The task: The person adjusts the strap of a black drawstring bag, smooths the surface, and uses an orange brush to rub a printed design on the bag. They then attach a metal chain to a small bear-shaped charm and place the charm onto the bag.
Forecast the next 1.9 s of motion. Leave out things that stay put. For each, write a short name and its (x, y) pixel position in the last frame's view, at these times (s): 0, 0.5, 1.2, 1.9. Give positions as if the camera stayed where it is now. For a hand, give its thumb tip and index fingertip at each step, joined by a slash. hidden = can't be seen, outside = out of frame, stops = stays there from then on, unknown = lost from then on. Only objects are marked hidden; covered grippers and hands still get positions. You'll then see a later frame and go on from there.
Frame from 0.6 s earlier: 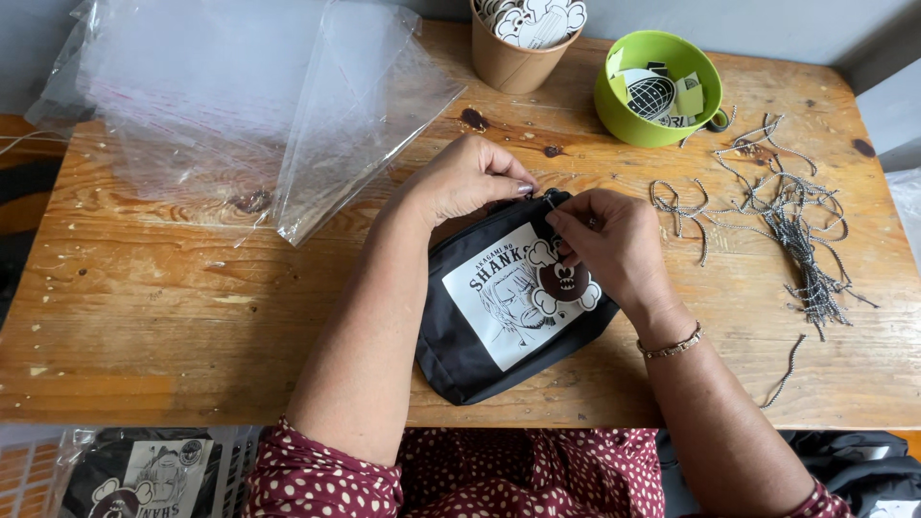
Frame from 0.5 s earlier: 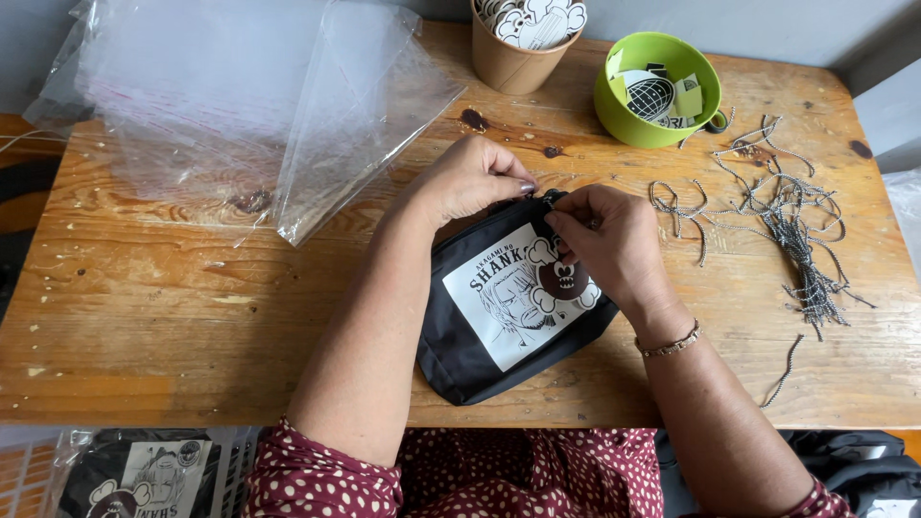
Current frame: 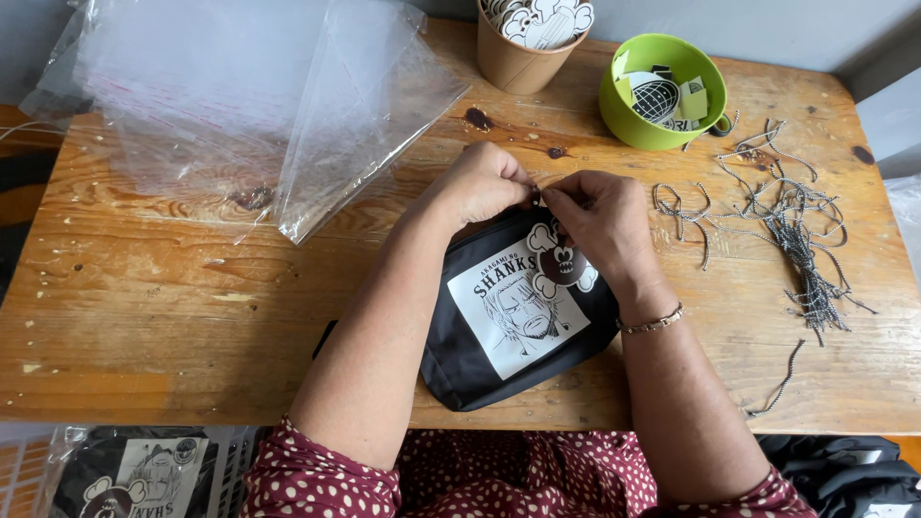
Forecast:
right hand: (552, 197)/(545, 195) (548, 196)/(549, 194) (563, 205)/(559, 204) (561, 213)/(560, 216)

